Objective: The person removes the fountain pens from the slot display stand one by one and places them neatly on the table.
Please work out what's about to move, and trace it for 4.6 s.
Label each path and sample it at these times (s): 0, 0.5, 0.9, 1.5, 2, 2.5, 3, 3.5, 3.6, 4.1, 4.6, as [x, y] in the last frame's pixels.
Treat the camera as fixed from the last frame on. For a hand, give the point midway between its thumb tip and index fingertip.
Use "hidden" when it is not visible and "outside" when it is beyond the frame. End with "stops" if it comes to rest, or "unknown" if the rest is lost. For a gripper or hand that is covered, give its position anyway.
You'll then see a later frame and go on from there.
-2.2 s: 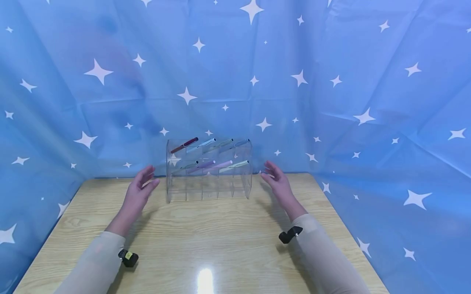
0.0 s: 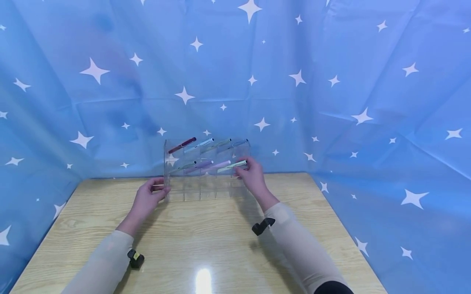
mint green fountain pen: [232, 166] [232, 165] [231, 165] [245, 158] [247, 166] [237, 176] [226, 186] [211, 197] [208, 199] [193, 208] [181, 215]
right hand: [241, 164] [238, 165] [237, 165] [250, 158] [253, 161] [247, 164] [234, 174] [217, 183] [213, 186] [197, 194] [184, 202]

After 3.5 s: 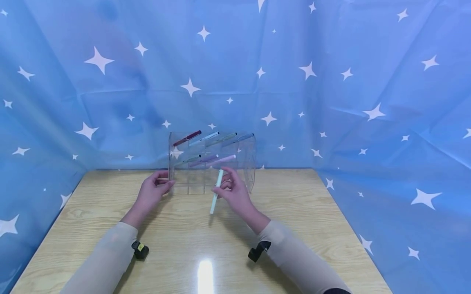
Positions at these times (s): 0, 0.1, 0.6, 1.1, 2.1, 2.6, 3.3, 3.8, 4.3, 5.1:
mint green fountain pen: [216, 192] [213, 194] [198, 202] [185, 209] [177, 216] stops
right hand: [222, 178] [218, 181] [201, 189] [189, 196] [180, 203] [182, 204] [183, 202] [191, 195] [220, 175] [238, 158]

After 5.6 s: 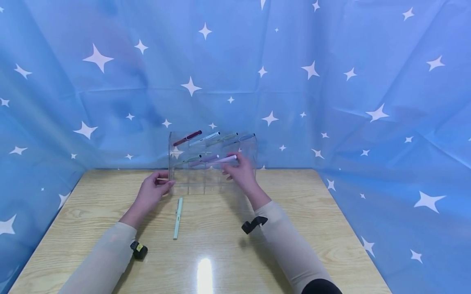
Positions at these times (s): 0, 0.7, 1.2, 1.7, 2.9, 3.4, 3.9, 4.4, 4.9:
pale lilac fountain pen: [222, 160] [220, 160] [226, 157] [235, 155] [236, 170] [231, 177] [226, 185] [219, 193] [208, 205]
right hand: [230, 160] [223, 160] [228, 156] [239, 154] [240, 167] [237, 169] [233, 173] [226, 181] [213, 194]

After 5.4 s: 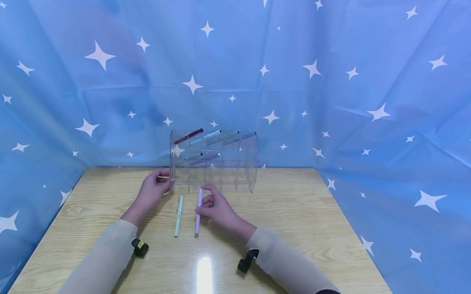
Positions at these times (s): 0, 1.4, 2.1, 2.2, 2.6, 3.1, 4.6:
pale lilac fountain pen: [199, 211] [186, 215] stops
right hand: [204, 199] [190, 204] [191, 204] [191, 204] [191, 203] [191, 203] [223, 161]

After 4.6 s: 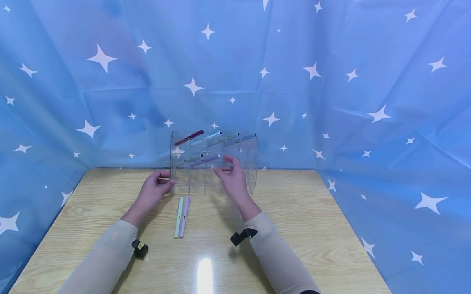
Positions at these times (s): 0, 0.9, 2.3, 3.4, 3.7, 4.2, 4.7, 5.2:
purple fountain pen: [207, 160] [206, 160] [215, 156] [228, 165] [228, 166] [224, 172] [220, 179] [216, 184]
right hand: [223, 162] [209, 158] [216, 155] [232, 163] [232, 165] [229, 169] [223, 176] [224, 173]

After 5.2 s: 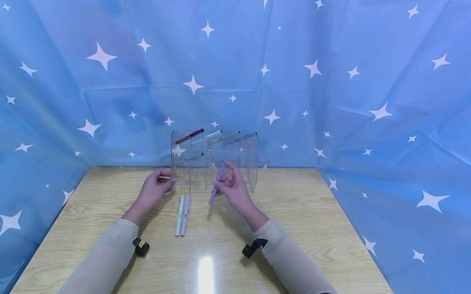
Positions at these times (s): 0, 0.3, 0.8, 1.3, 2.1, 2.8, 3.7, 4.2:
purple fountain pen: [217, 183] [215, 187] [209, 199] [198, 211] [193, 215] stops
right hand: [224, 172] [222, 174] [214, 186] [203, 198] [197, 204] [196, 205] [198, 201] [201, 197]

